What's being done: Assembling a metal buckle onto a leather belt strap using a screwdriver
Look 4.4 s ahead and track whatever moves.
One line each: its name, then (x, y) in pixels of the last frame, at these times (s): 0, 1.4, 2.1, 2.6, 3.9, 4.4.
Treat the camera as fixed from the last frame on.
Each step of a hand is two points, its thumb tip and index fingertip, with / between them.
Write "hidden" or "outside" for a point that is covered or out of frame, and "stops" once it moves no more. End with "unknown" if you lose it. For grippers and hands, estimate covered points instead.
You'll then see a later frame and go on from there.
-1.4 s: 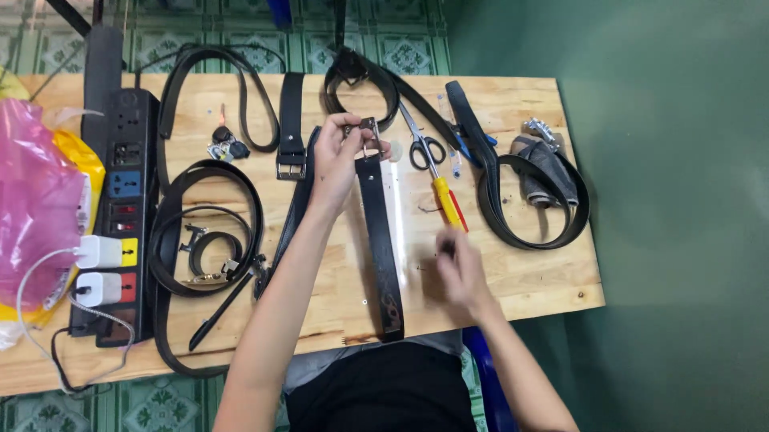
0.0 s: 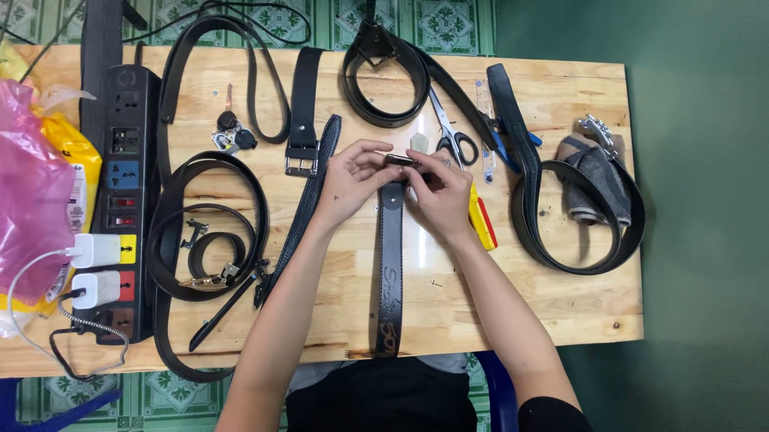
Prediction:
yellow and red screwdriver: (478, 214) (464, 202) (473, 168) (466, 192) (385, 208) (426, 190)
left hand: (400, 174)/(393, 146) (395, 201)/(398, 178) (398, 193)/(402, 164) stops
right hand: (404, 167)/(407, 152) (464, 226)/(487, 197) (486, 186)/(506, 142) (473, 204)/(502, 171) (385, 196)/(393, 199) (407, 181)/(407, 186)

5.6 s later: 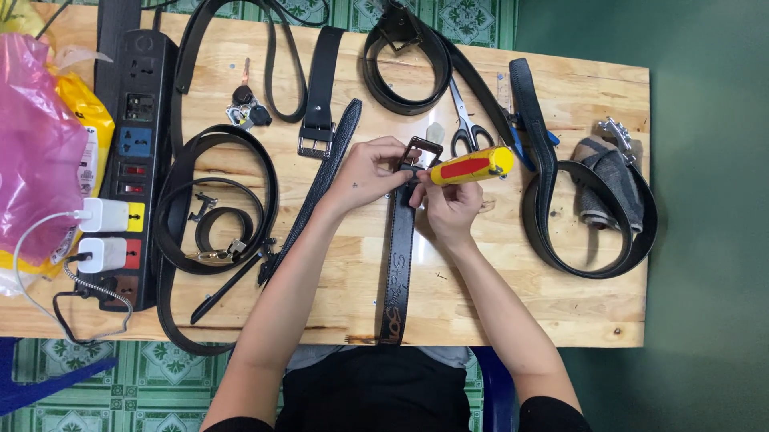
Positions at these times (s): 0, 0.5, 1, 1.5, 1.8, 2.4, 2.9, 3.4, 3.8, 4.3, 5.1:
yellow and red screwdriver: (463, 168) (453, 167) (431, 166) (407, 160) (432, 140) (436, 147) (468, 158) (481, 139) (534, 122) (508, 105) (471, 115)
left hand: (410, 175)/(418, 158) (411, 176)/(415, 162) (411, 176)/(414, 160) (409, 178)/(412, 165) (407, 174)/(413, 157) (410, 172)/(413, 157) (412, 173)/(414, 158) (408, 172)/(415, 155) (409, 175)/(403, 153) (409, 197)/(423, 189) (410, 195)/(420, 186)
right hand: (423, 173)/(427, 173) (416, 173)/(423, 175) (411, 184)/(410, 185) (396, 179)/(407, 177) (417, 173)/(406, 175) (400, 176)/(406, 164) (410, 172)/(416, 151) (434, 163)/(427, 135) (490, 153)/(479, 131) (491, 144)/(488, 143) (475, 162)/(487, 153)

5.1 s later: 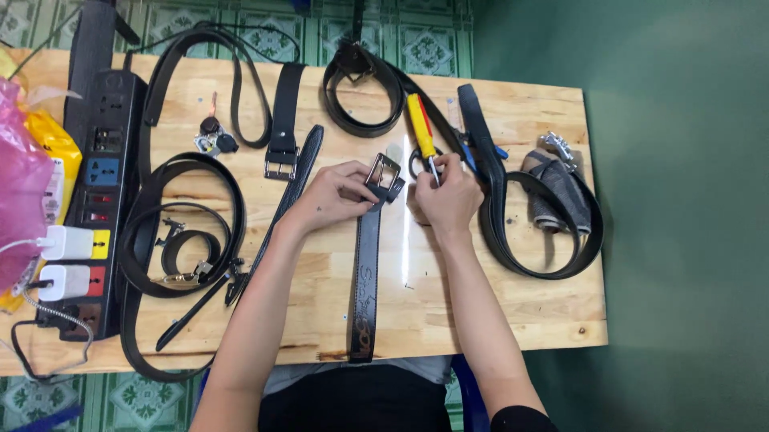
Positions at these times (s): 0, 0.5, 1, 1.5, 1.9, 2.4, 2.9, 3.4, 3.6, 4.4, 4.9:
metal belt buckle: (383, 173) (384, 168) (383, 165) (381, 164) (381, 165) (380, 165) (381, 165) (379, 164) (375, 163) (376, 163) (370, 159)
left hand: (370, 208)/(377, 199) (366, 212)/(378, 191) (364, 213)/(376, 178) (364, 213)/(377, 174) (363, 214)/(376, 177) (365, 213)/(377, 176) (363, 212)/(376, 174) (365, 211)/(375, 172) (363, 210)/(374, 169) (360, 201)/(371, 164) (363, 196)/(365, 153)
right hand: (430, 176)/(439, 168) (389, 193)/(385, 191) (368, 201)/(371, 204) (368, 204)/(367, 199) (367, 203)/(367, 203) (368, 207)/(364, 200) (366, 201)/(369, 193) (370, 195)/(370, 195) (393, 181)/(392, 182) (413, 168)/(411, 159) (390, 188)/(384, 187)

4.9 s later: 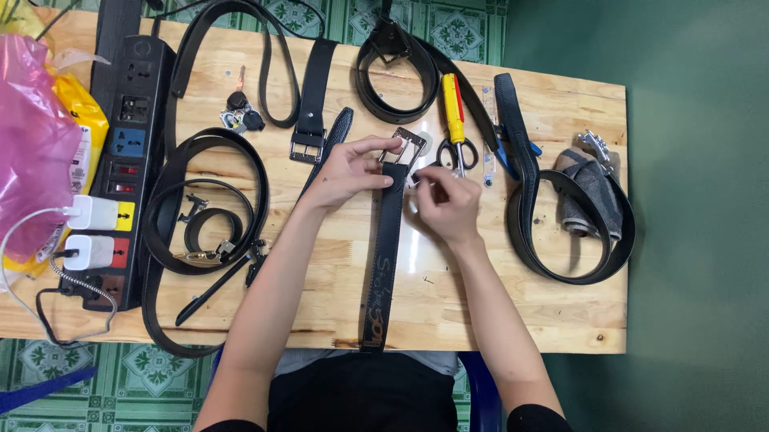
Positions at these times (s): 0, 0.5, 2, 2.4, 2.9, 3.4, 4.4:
left hand: (394, 185)/(399, 141) (393, 187)/(395, 138) (400, 187)/(402, 138) (398, 185)/(398, 136) (399, 188)/(399, 136) (403, 187)/(403, 140) (396, 163)/(396, 137)
right hand: (421, 179)/(416, 177) (394, 189)/(400, 182) (408, 193)/(405, 190) (401, 185)/(400, 181) (403, 187)/(400, 181) (462, 159)/(463, 160) (415, 176)/(415, 174)

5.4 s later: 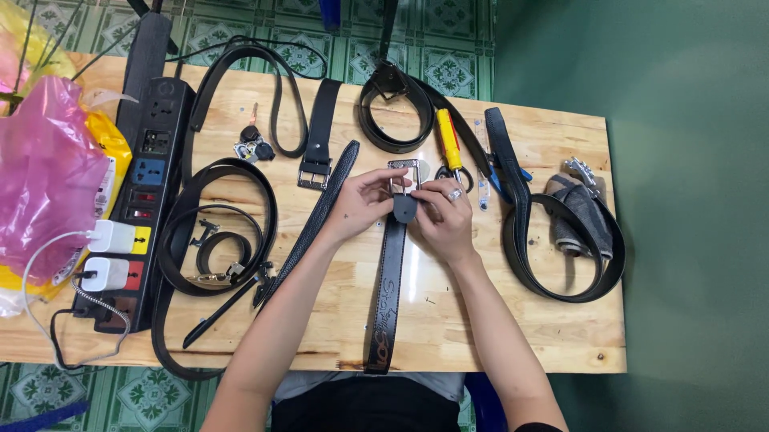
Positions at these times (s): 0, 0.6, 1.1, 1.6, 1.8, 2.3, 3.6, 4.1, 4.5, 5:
metal belt buckle: (404, 176) (409, 175) (396, 183) (393, 182) (389, 179) (398, 189) (402, 192) (401, 184) (391, 171) (394, 181)
folded black leather tab: (404, 209) (411, 207) (400, 217) (397, 216) (392, 213) (404, 210) (404, 205) (434, 185) (423, 197) (433, 186)
left hand: (406, 203)/(408, 167) (401, 204)/(403, 157) (395, 190)/(388, 150) (396, 185)/(391, 161) (392, 183)/(386, 161) (393, 185)/(399, 166) (407, 213)/(409, 186) (400, 195)/(400, 166) (388, 182)/(385, 155) (397, 194)/(391, 157)
right hand: (413, 195)/(412, 195) (418, 192)/(417, 192) (408, 201)/(406, 201) (405, 200)/(403, 200) (398, 199)/(399, 196) (408, 199)/(411, 193) (415, 194)/(418, 190) (453, 182)/(455, 179) (437, 191)/(438, 187) (442, 182)/(452, 177)

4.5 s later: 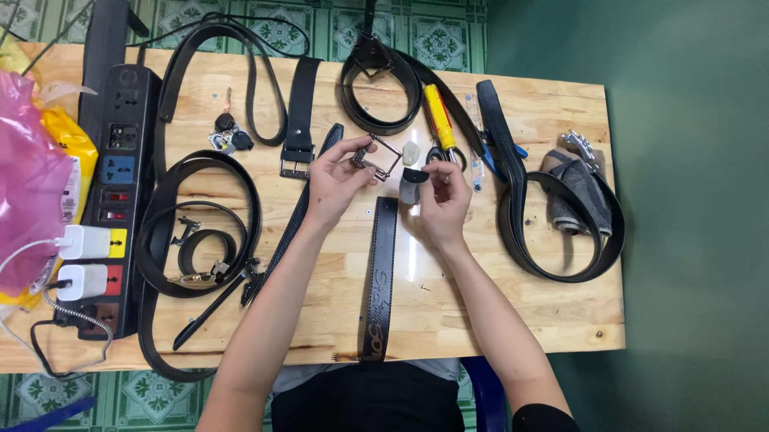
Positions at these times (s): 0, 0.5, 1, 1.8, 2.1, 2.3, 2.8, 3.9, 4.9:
metal belt buckle: (377, 157) (381, 168) (384, 165) (386, 178) (391, 174) (389, 172) (385, 175) (394, 166) (405, 171)
folded black leather tab: (413, 184) (423, 171) (420, 170) (418, 169) (415, 167) (410, 169) (410, 174) (383, 175) (384, 173)
left hand: (375, 169)/(370, 140) (384, 182)/(377, 142) (385, 180)/(375, 139) (396, 203)/(394, 160) (393, 201)/(393, 149) (393, 200)/(393, 151) (393, 195)/(392, 161) (395, 193)/(390, 154) (395, 186)/(394, 164)
right hand: (428, 176)/(428, 172) (432, 167)/(442, 161) (442, 163)/(447, 158) (432, 167)/(435, 158) (427, 168)/(430, 157) (424, 167)/(427, 159) (419, 173)/(420, 161) (399, 186)/(401, 171) (396, 189)/(406, 175)

